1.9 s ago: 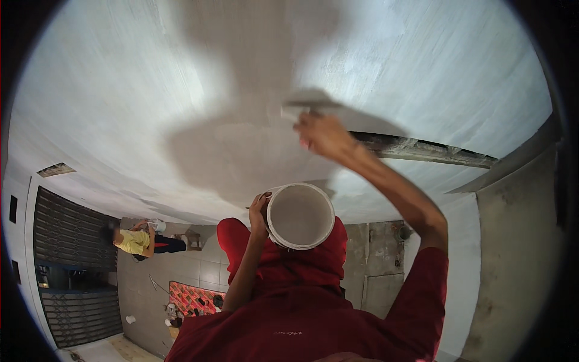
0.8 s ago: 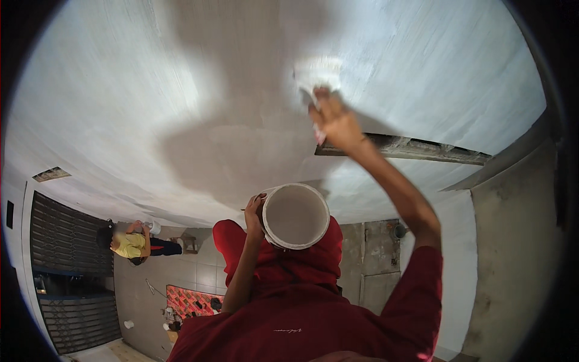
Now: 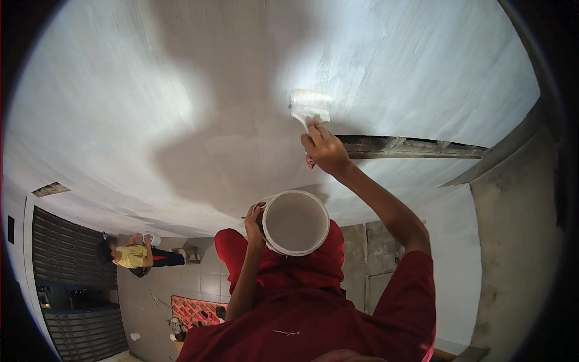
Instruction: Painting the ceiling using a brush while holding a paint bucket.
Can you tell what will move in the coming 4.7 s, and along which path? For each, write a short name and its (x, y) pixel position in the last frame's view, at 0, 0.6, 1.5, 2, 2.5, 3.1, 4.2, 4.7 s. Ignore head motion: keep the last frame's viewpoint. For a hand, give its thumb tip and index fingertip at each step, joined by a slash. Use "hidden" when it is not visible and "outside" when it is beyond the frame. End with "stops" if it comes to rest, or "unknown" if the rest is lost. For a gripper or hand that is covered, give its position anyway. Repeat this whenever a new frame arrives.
wide paintbrush with red-tipped handle: (310, 114) (304, 62) (290, 109) (329, 177) (283, 221) (312, 218) (307, 134) (292, 152)
right hand: (309, 140)/(310, 130) (305, 99)/(301, 83) (291, 138)/(289, 127) (337, 176)/(337, 172) (285, 220)/(283, 217) (329, 212)/(328, 210) (322, 153)/(320, 139) (294, 168)/(290, 156)

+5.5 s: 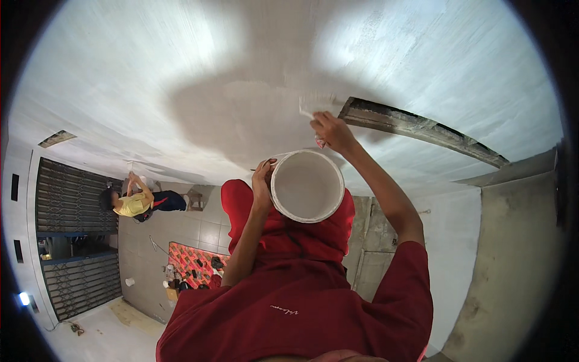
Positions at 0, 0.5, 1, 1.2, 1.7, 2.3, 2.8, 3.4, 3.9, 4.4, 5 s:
wide paintbrush with red-tipped handle: (318, 110) (347, 38) (319, 105) (323, 99) outside (322, 113) (350, 56) (374, 146) (298, 185) (341, 186) (364, 89)
right hand: (319, 126)/(316, 119) (357, 67)/(348, 52) (318, 126)/(317, 118) (324, 120)/(321, 111) outside (328, 127)/(326, 119) (351, 87)/(349, 79) (381, 151)/(382, 147) (300, 184)/(298, 180) (363, 182)/(361, 177) (365, 115)/(365, 108)

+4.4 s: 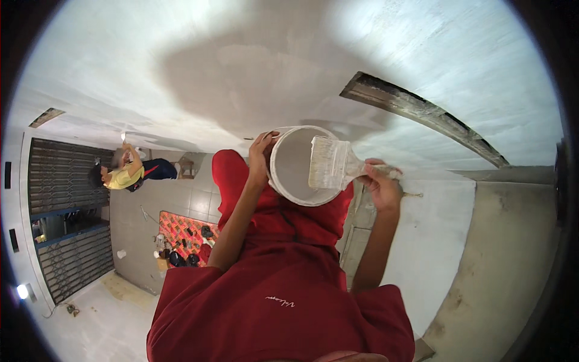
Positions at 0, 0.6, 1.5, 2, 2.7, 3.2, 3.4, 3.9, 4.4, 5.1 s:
wide paintbrush with red-tipped handle: (345, 166) (382, 66) (344, 76) (354, 37) (371, 49) (370, 60) (365, 98) (300, 156) (302, 157) (353, 163)
right hand: (369, 164)/(367, 159) (379, 94)/(381, 87) (343, 96)/(342, 91) (355, 63)/(351, 54) (377, 70)/(371, 59) (363, 87)/(365, 80) (364, 115)/(362, 108) (298, 158)/(302, 152) (300, 158)/(302, 152) (369, 166)/(368, 159)

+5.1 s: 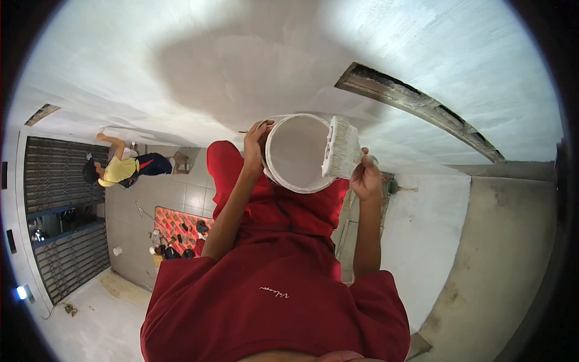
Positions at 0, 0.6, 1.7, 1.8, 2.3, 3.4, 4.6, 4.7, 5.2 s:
wide paintbrush with red-tipped handle: (348, 151) (438, 76) (381, 40) (373, 45) outside (355, 68) (380, 31) (350, 60) outside
right hand: (364, 155)/(363, 148) (441, 102)/(445, 102) (373, 62)/(373, 54) (362, 70)/(364, 64) (436, 17)/(431, 5) (351, 87)/(355, 80) (370, 58)/(371, 52) (340, 84)/(342, 80) outside

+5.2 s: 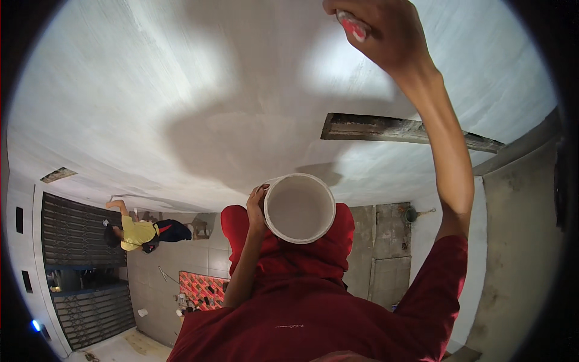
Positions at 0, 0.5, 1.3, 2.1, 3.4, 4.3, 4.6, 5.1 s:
wide paintbrush with red-tipped handle: (350, 24) (300, 116) (326, 137) (306, 104) (353, 150) (289, 198) (315, 199) (346, 199)
right hand: (348, 16)/(341, 12) (305, 137)/(305, 133) (327, 153)/(329, 149) (305, 133)/(308, 122) (359, 158)/(360, 155) (288, 204)/(289, 200) (326, 195)/(328, 193) (367, 204)/(358, 195)

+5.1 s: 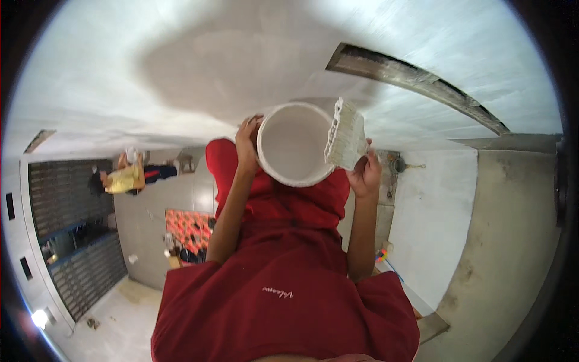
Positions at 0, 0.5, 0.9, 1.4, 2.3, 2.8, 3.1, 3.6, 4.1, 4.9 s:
wide paintbrush with red-tipped handle: (349, 139) (372, 46) (363, 45) (340, 62) (377, 43) (390, 16) hidden (384, 29) (374, 48) (349, 91)
right hand: (372, 149)/(364, 137) (373, 70)/(371, 57) (364, 67)/(359, 54) (340, 85)/(336, 75) (379, 64)/(374, 52) (393, 47)/(387, 36) unknown

